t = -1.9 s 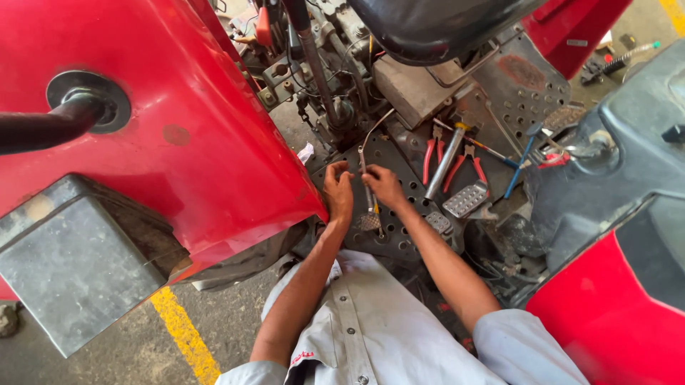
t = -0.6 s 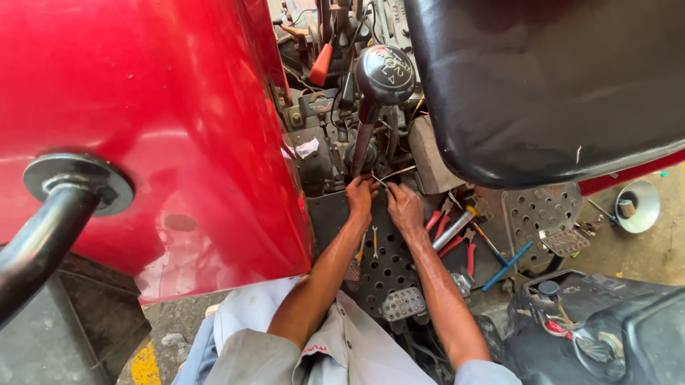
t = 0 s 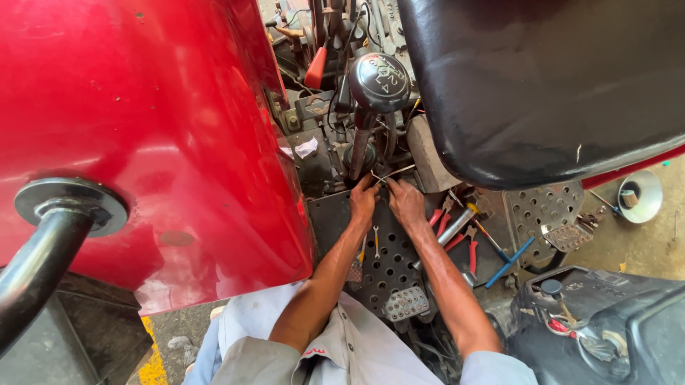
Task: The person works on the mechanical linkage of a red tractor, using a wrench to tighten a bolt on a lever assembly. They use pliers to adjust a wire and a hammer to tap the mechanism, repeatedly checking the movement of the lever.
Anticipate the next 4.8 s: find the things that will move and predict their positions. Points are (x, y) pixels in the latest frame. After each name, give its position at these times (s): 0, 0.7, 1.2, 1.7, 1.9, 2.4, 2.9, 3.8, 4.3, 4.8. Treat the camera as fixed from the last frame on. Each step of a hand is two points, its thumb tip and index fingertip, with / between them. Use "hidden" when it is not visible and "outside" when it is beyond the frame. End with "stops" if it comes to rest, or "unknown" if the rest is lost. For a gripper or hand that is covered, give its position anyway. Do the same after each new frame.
silver ring wrench: (383, 182) (381, 177) (384, 178) (387, 178) (389, 174) (405, 176) (403, 170) (400, 182) (428, 201) (432, 188)
metal-handled hammer: (449, 232) (449, 232) (449, 232) (449, 232) (449, 232) (449, 232) (449, 232) (433, 247) (462, 251) (381, 242)
left hand: (375, 185)/(372, 172) (372, 185)/(373, 175) (363, 178)/(368, 178) (368, 177)/(368, 173) (370, 172)/(355, 166) (373, 167)/(349, 160) (373, 163)/(350, 153) (367, 189)/(358, 183) (421, 193)/(430, 180) (419, 182)/(418, 178)
right hand: (389, 186)/(387, 178) (387, 187)/(388, 182) (370, 195)/(373, 193) (392, 185)/(391, 181) (392, 181)/(393, 177) (398, 178)/(394, 168) (394, 173)/(391, 168) (463, 214)/(485, 220) (500, 233)/(493, 229) (391, 217)/(389, 223)

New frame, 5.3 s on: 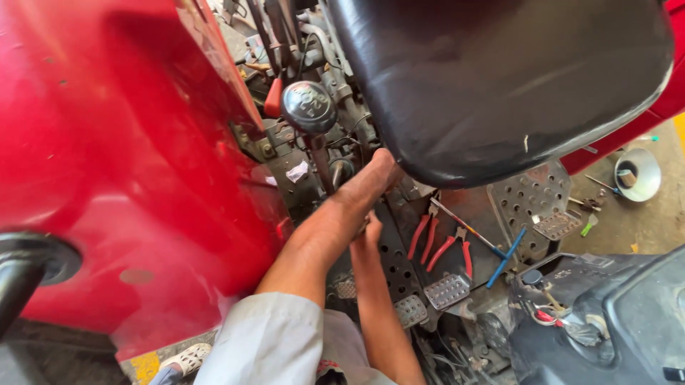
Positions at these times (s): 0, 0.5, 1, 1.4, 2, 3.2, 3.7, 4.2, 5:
silver ring wrench: hidden hidden hidden hidden hidden (328, 182) (348, 169) (389, 190) hidden
metal-handled hammer: (364, 222) hidden hidden hidden hidden (377, 295) (377, 303) stops
left hand: (389, 187)/(406, 171) (442, 164)/(448, 144) (441, 168)/(445, 140) (443, 162)/(448, 136) (452, 169)/(463, 154) (338, 177)/(332, 179) (341, 220)/(342, 213) (349, 207)/(344, 200) (323, 196)/(324, 188)
right hand: (369, 208)/(357, 201) (361, 201)/(351, 198) (355, 209)/(345, 209) (352, 211)/(343, 214) (366, 226)/(360, 236) (370, 234)/(383, 225) (349, 181)/(352, 162) (376, 193)/(379, 199) (325, 186)/(352, 152)

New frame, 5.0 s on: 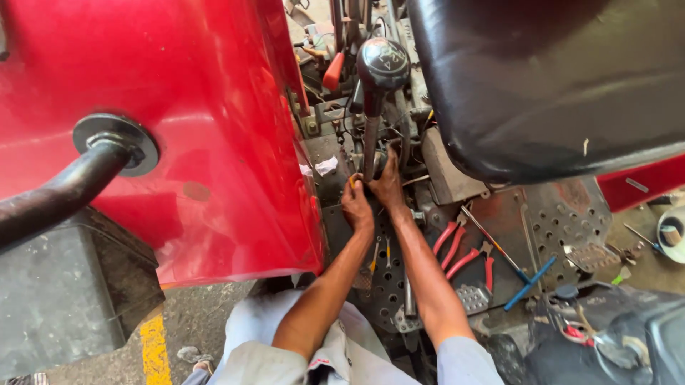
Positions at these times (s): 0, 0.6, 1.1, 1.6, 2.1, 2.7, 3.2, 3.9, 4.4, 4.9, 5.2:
silver ring wrench: hidden hidden hidden hidden hidden hidden (513, 245) (497, 262) stops
red-handled pliers: (451, 237) (451, 237) (451, 237) (451, 237) (451, 237) (451, 237) (451, 237) (461, 269) (403, 242) (414, 204) (409, 198)
left hand: (357, 184)/(357, 177) (372, 164)/(369, 160) (364, 145)/(362, 151) (366, 145)/(362, 151) (367, 145)/(363, 146) (398, 237)/(400, 234) (396, 275)/(394, 269) (380, 268)/(378, 261) (400, 243)/(402, 250) (416, 209)/(421, 218) (409, 206)/(414, 215)
right hand: (359, 176)/(390, 145) (372, 162)/(390, 152) (393, 167)/(384, 166) (393, 165)/(389, 167) (397, 174)/(393, 172) (394, 220)/(392, 215) (511, 252)/(520, 255) (461, 253)/(468, 245) (420, 228)/(428, 225) (428, 184)/(429, 179) (423, 175)/(429, 171)

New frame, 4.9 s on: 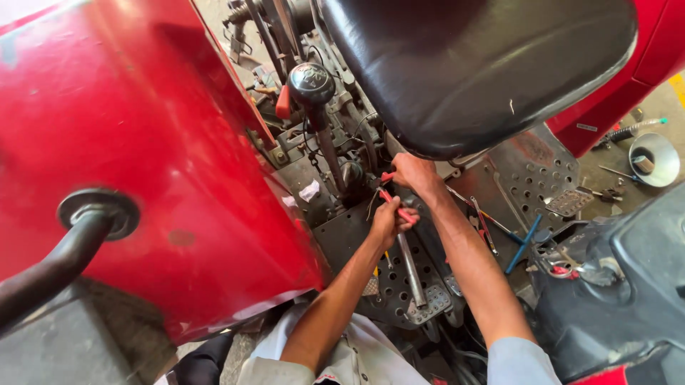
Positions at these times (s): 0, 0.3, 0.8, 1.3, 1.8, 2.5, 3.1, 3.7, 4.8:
red-handled pliers: (390, 195) (384, 189) (384, 224) (372, 235) (367, 236) (367, 234) (366, 247) (466, 246) (456, 309)
left hand: (396, 198)/(403, 205) (388, 197)/(395, 205) (391, 227)/(386, 221) (363, 247)/(357, 237) (359, 245)/(357, 236) (358, 236)/(358, 238) (352, 237)/(356, 242) (361, 253)/(361, 252) (363, 252)/(362, 248)
right hand: (398, 172)/(398, 168) (391, 166)/(396, 160) (379, 216)/(379, 228) (365, 225)/(364, 219) (357, 219)/(357, 215) (360, 215)/(363, 208) (350, 227)/(354, 226) (448, 217)/(470, 202) (374, 233)/(377, 230)

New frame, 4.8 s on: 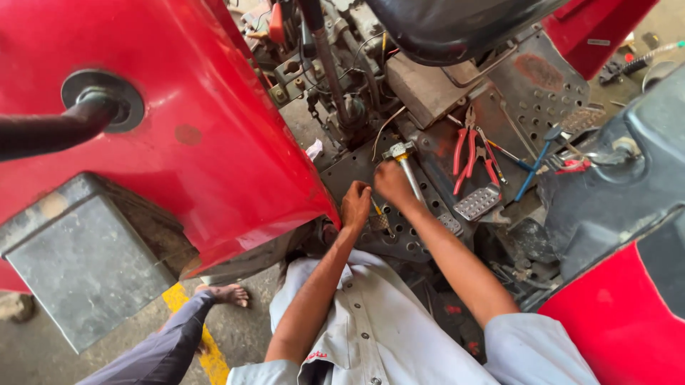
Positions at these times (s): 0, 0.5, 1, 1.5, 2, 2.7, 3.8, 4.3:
metal-handled hammer: (412, 182) (414, 188) (448, 123) (460, 99) stops
left hand: (368, 188)/(367, 186) (371, 189)/(369, 189) (370, 188)/(371, 187) (437, 59)/(434, 54) (442, 50)/outside (436, 43)/outside (447, 38)/outside (441, 56)/outside
right hand: (378, 173)/(381, 170) (398, 174)/(408, 171) (435, 100)/(448, 102) (419, 108)/(421, 107) (377, 128)/(380, 128) (366, 121)/(366, 121) (366, 122)/(362, 121) (364, 128)/(362, 131)

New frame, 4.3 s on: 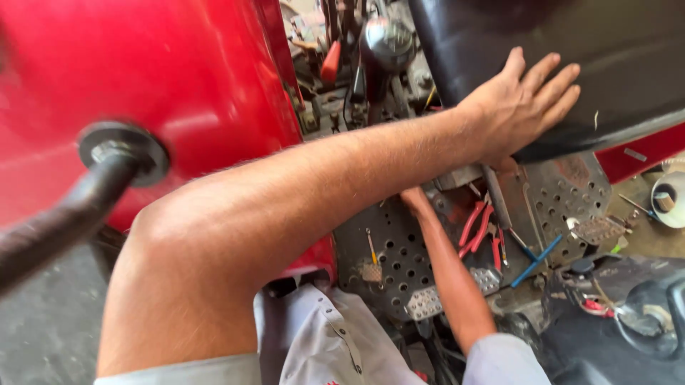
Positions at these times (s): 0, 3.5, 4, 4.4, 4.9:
left hand: (503, 177)/(577, 88) (535, 176)/(587, 109) (560, 165)/(579, 110) unknown
right hand: (391, 183)/(388, 184) (412, 190)/(405, 184) (409, 189)/(401, 187) (421, 198)/(410, 202) (405, 217)/(404, 216)

